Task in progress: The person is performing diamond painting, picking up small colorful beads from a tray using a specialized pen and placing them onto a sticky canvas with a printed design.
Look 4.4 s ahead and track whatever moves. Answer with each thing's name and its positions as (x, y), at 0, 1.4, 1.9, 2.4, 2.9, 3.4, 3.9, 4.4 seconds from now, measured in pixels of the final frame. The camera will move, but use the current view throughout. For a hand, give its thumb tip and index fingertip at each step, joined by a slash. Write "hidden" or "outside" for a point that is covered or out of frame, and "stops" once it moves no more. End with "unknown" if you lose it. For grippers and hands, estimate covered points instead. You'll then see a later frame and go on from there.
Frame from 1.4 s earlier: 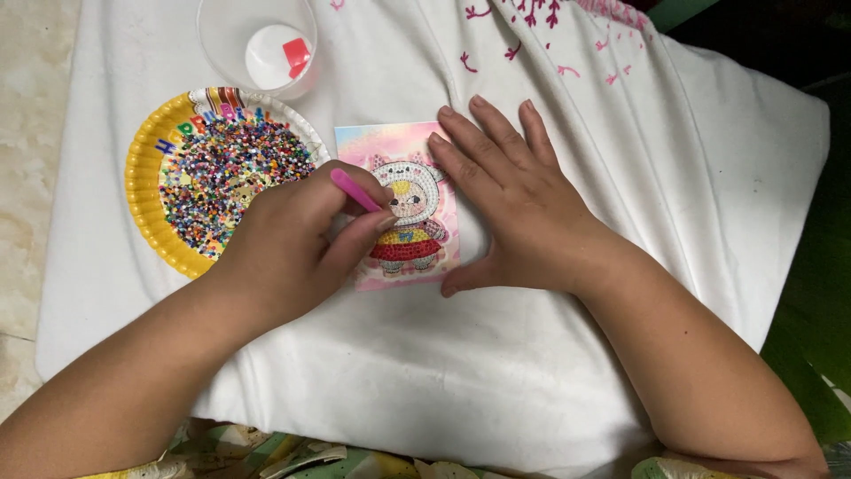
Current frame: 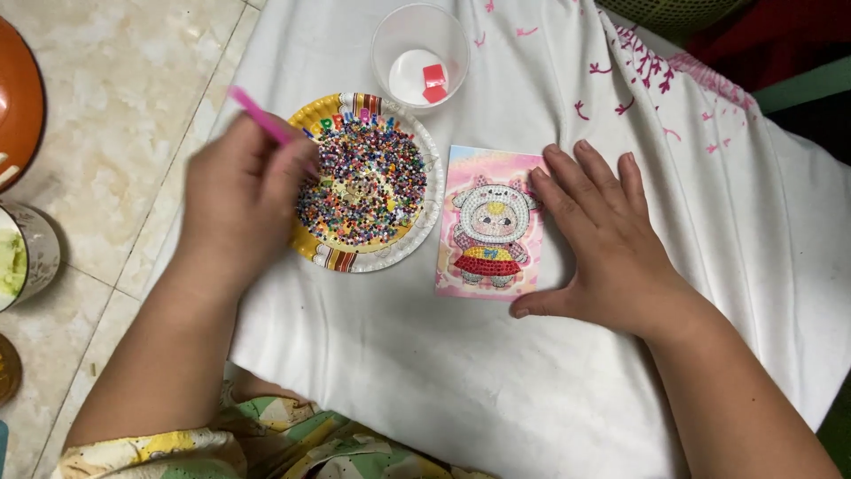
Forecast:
pink diamond painting pen: (270, 124) (287, 151) (321, 181) (318, 179) (330, 184) (470, 229) (475, 236) (411, 182)
left hand: (305, 144)/(308, 149) (327, 172)/(323, 169) (348, 201)/(332, 211) (343, 197)/(329, 201) (376, 218)/(369, 211) (494, 251)/(479, 243) (499, 253)/(485, 243) (460, 204)/(453, 201)

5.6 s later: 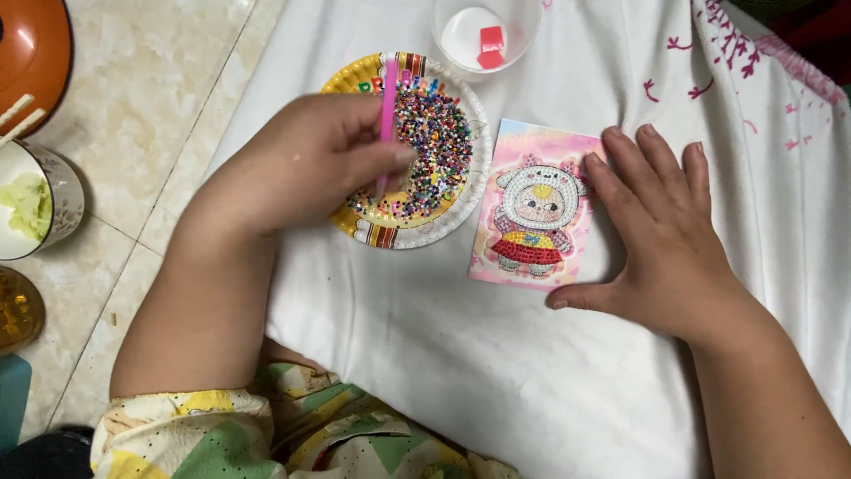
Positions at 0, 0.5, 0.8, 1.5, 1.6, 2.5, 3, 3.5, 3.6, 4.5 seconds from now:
pink diamond painting pen: (387, 126) (402, 122) (280, 54) (275, 119) (274, 115) (280, 118) (274, 114) (321, 113) (343, 97) (412, 190)
left hand: (406, 151)/(393, 169) (415, 143)/(385, 168) (306, 27)/(334, 84) (300, 117)/(315, 142) (301, 115)/(314, 137) (308, 115)/(309, 139) (298, 112)/(308, 138) (345, 117)/(357, 130) (366, 107)/(377, 121) (411, 201)/(415, 189)

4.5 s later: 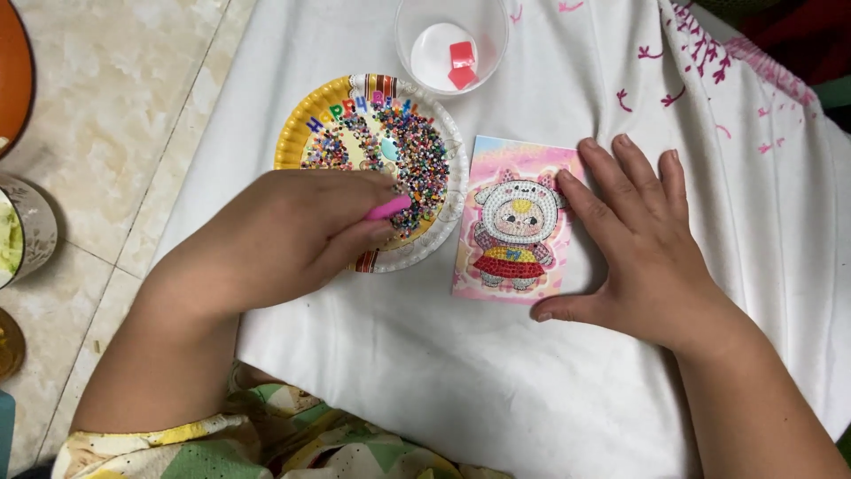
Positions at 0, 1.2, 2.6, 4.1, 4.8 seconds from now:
pink diamond painting pen: (384, 210) (290, 113) (376, 191) (337, 137) (321, 117)
left hand: (384, 223)/(388, 209) (323, 119)/(326, 122) (378, 209)/(362, 214) (345, 163)/(343, 173) (335, 138)/(357, 156)

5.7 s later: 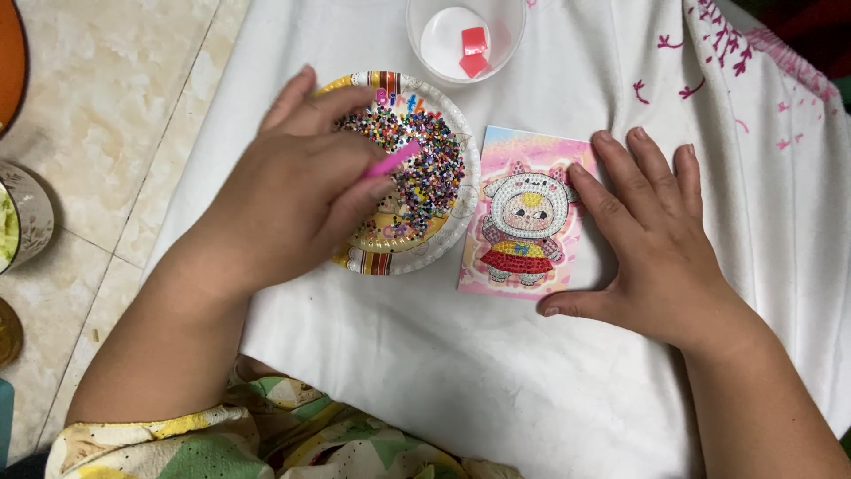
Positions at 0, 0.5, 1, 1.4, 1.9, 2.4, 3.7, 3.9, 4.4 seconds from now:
pink diamond painting pen: (386, 165) (362, 144) (324, 131) (277, 89) (286, 94) (343, 146) (311, 114) (312, 109) (333, 112)
left hand: (385, 180)/(373, 179) (367, 168)/(361, 158) (354, 140)/(357, 144) (299, 103)/(299, 152) (313, 113)/(315, 153) (364, 164)/(360, 171) (327, 110)/(346, 126) (333, 120)/(347, 124) (341, 132)/(323, 141)

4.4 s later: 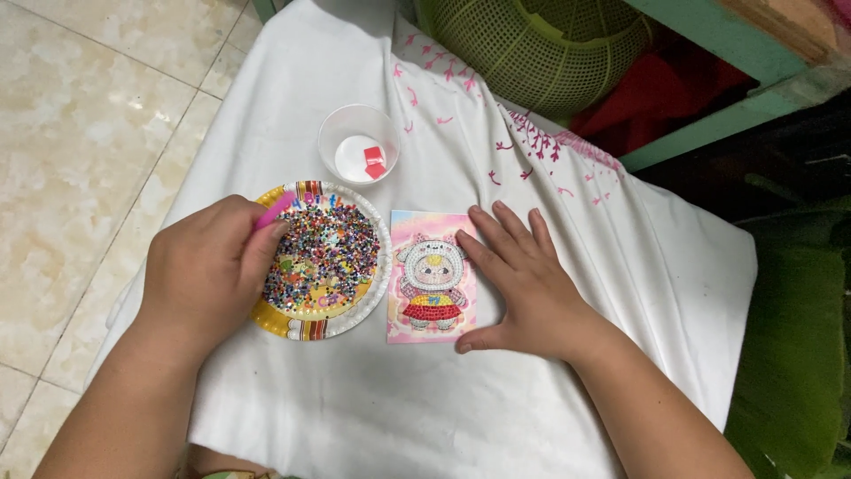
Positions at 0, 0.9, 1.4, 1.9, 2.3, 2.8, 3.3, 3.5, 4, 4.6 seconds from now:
pink diamond painting pen: (271, 213) (341, 265) (296, 243) (226, 191) (233, 188) (249, 195) (232, 192) (297, 239) (398, 309) (402, 313)
left hand: (278, 226)/(263, 235) (336, 281)/(333, 254) (303, 254)/(306, 247) (256, 200)/(263, 208) (257, 201)/(264, 208) (269, 204)/(264, 212) (262, 200)/(270, 207) (331, 248)/(340, 239) (412, 312)/(427, 291) (416, 314)/(432, 293)

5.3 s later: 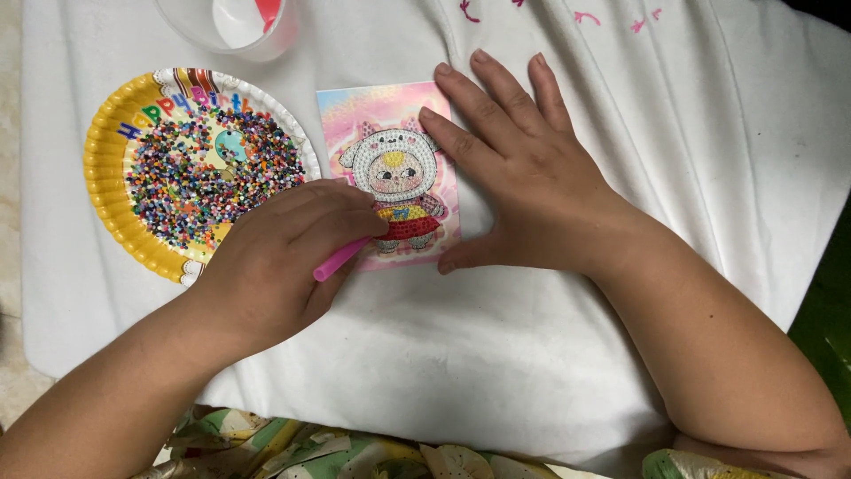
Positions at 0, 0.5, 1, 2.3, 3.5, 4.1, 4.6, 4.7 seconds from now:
pink diamond painting pen: (344, 255) (343, 254) (341, 249) (368, 218) (366, 195) stops
left hand: (367, 248)/(386, 224) (369, 249)/(386, 226) (367, 246)/(383, 224) (395, 220)/(406, 210) (378, 212)/(373, 208) stops
right hand: (447, 274)/(424, 113) (446, 273)/(423, 116) (446, 274)/(423, 117) (443, 274)/(424, 118) (427, 276)/(427, 211) (433, 266)/(440, 223) (433, 270)/(436, 220) (434, 272)/(431, 223)

